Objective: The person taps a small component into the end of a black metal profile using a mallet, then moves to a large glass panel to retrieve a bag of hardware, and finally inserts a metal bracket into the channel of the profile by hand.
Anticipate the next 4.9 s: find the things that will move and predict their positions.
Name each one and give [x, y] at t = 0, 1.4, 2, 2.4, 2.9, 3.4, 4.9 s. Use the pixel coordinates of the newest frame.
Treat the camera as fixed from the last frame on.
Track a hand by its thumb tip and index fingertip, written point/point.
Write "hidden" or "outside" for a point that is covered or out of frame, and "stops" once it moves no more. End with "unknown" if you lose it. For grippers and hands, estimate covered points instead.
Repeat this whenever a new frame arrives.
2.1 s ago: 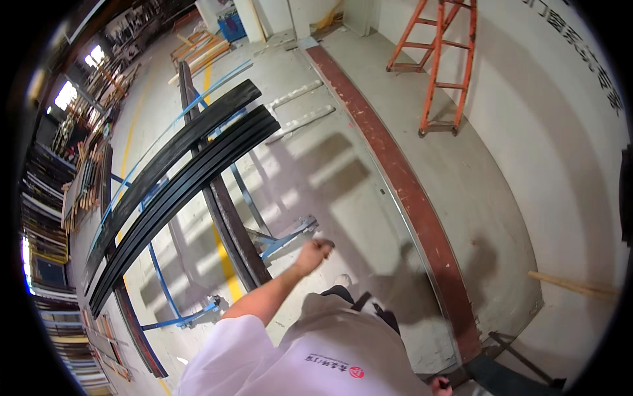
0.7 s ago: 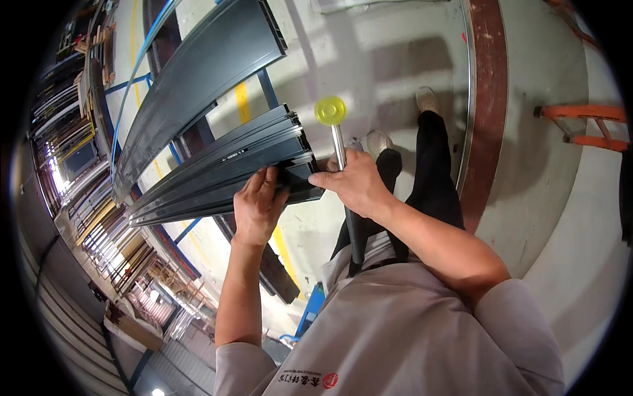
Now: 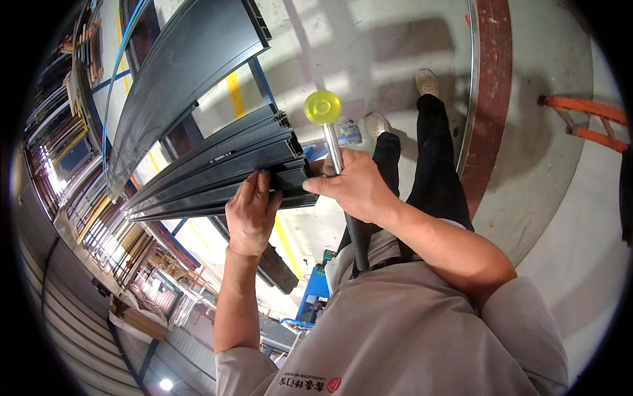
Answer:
mallet with yellow head: [332, 147] [348, 120] [361, 98] [303, 175] [313, 162] [289, 151] [381, 140]
left hand: [275, 195]/[266, 171] [268, 207]/[264, 199] [287, 163]/[292, 156] [277, 157]/[286, 153] [276, 156]/[289, 150] [276, 157]/[287, 150] [258, 177]/[253, 153]
right hand: [309, 187]/[329, 181] [325, 152]/[341, 147] [371, 143]/[381, 128] [349, 176]/[287, 181] [353, 150]/[289, 166] [310, 140]/[266, 152] [379, 168]/[380, 115]

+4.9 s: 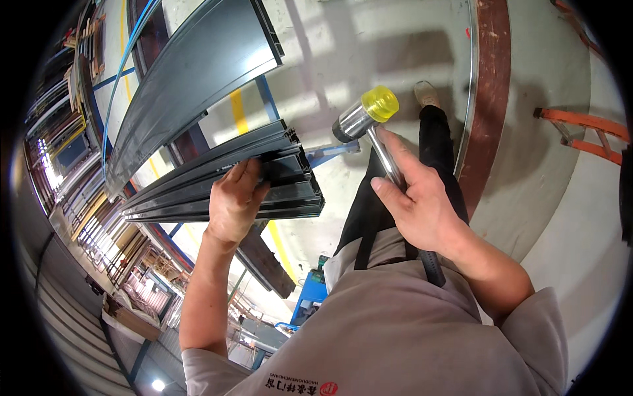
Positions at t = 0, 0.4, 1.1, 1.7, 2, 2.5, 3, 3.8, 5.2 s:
mallet with yellow head: [384, 156] [370, 167] [285, 229] [337, 221] [380, 226] [413, 241] [321, 321] [231, 316] [126, 232]
small metal insert: hidden hidden hidden hidden hidden [326, 262] [289, 294] [270, 310] hidden
left hand: [264, 187]/[260, 164] [262, 186]/[257, 161] [267, 192]/[261, 167] [264, 191]/[260, 167] [269, 190]/[262, 164] [335, 263]/[322, 254] [341, 304]/[342, 298] [264, 308]/[265, 307] [126, 211]/[128, 210]
right hand: [381, 183]/[383, 133] [371, 204]/[365, 145] [329, 246]/[286, 209] [366, 255]/[323, 217] [415, 266]/[373, 219] [434, 260]/[401, 229] [333, 329]/[320, 317] [234, 320]/[231, 314] [127, 235]/[124, 228]

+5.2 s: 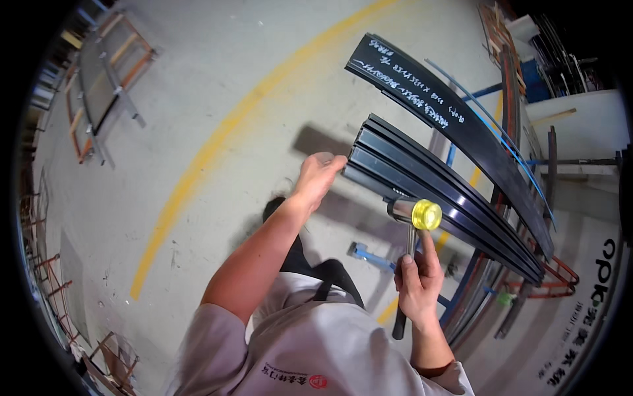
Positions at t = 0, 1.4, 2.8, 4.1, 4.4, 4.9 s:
mallet with yellow head: [411, 246] [388, 203] [405, 181] [419, 176] [397, 191] [456, 213]
left hand: [343, 162]/[343, 169] [359, 178]/[360, 179] [347, 171]/[347, 159] [367, 158]/[371, 157] [365, 161]/[369, 161] [353, 160]/[353, 165]
right hand: [406, 259]/[419, 229] [386, 213]/[393, 193] [401, 189]/[404, 168] [413, 184]/[417, 170] [391, 198]/[398, 182] [445, 217]/[456, 207]

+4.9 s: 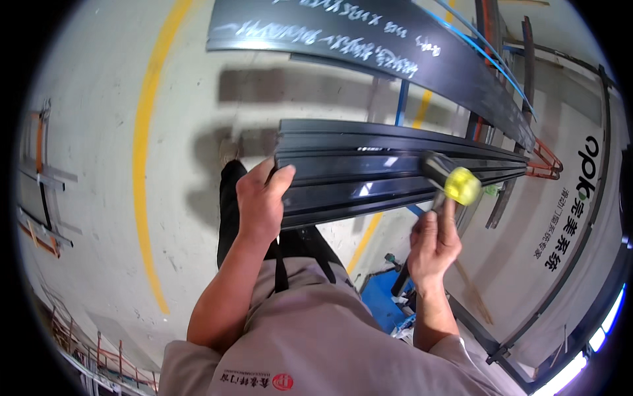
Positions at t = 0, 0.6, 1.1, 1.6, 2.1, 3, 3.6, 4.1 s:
mallet with yellow head: [440, 203] [449, 191] [485, 185] [452, 181] [445, 204] [467, 193] [482, 185] [486, 176]
left hand: [290, 170]/[292, 170] [263, 165]/[267, 160] [235, 153]/[241, 152] [240, 147]/[243, 149] [252, 184]/[251, 177] [267, 193]/[262, 169] [221, 188]/[219, 172] [205, 190]/[204, 178]
right hand: [427, 214]/[440, 191] [447, 197]/[449, 184] [484, 187]/[488, 181] [449, 188]/[456, 175] [437, 211]/[452, 192] [465, 199]/[470, 189] [482, 191]/[486, 182] [485, 180]/[490, 170]

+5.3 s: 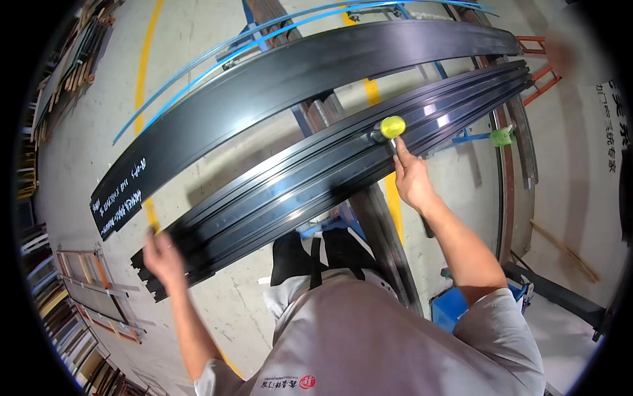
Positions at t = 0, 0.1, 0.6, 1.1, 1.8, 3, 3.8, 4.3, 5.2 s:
mallet with yellow head: [395, 148] [395, 144] [433, 142] [404, 170] [451, 134] [402, 124] [399, 134] [399, 134] hidden
left hand: [161, 234]/[153, 228] [232, 184]/[223, 169] [355, 134]/[341, 117] [349, 139]/[336, 119] [348, 137]/[335, 118] [295, 266]/[288, 250] [131, 317]/[131, 312] [106, 264]/[109, 263] unknown
right hand: [398, 160]/[399, 138] [402, 148]/[400, 126] [429, 159]/[430, 137] [410, 180]/[406, 159] [453, 141]/[453, 125] [404, 137]/[408, 128] [119, 274]/[117, 265] [65, 217]/[68, 212] unknown

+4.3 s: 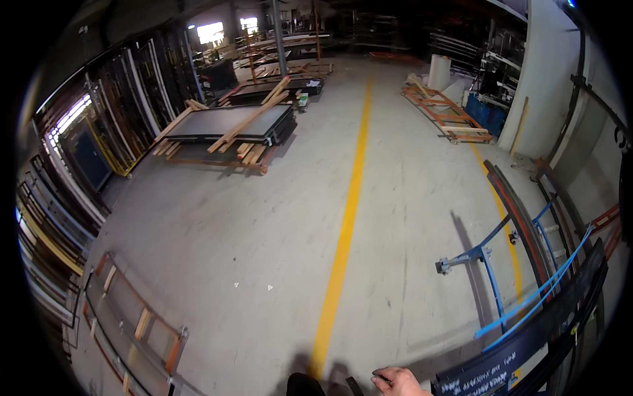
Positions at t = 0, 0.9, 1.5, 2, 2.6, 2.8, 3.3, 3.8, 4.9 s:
green and white cardboard box: [303, 100] [303, 100] [303, 100] [303, 100] [303, 100] [303, 100] [306, 99] [309, 80] [313, 78]
left hand: outside [281, 37]/[280, 30] [307, 32]/[307, 29] [313, 31]/[312, 29] [310, 86]/[311, 88] [312, 91]/[314, 93] [319, 95]/[321, 97] [307, 85]/[307, 88] [311, 72]/[310, 73]
right hand: [375, 380]/[376, 375] [320, 30]/[321, 24] [321, 31]/[321, 28] [329, 28]/[327, 25] [321, 78]/[321, 79] [317, 88]/[316, 88] [309, 102]/[306, 103] [314, 80]/[312, 80] [318, 86]/[315, 88]

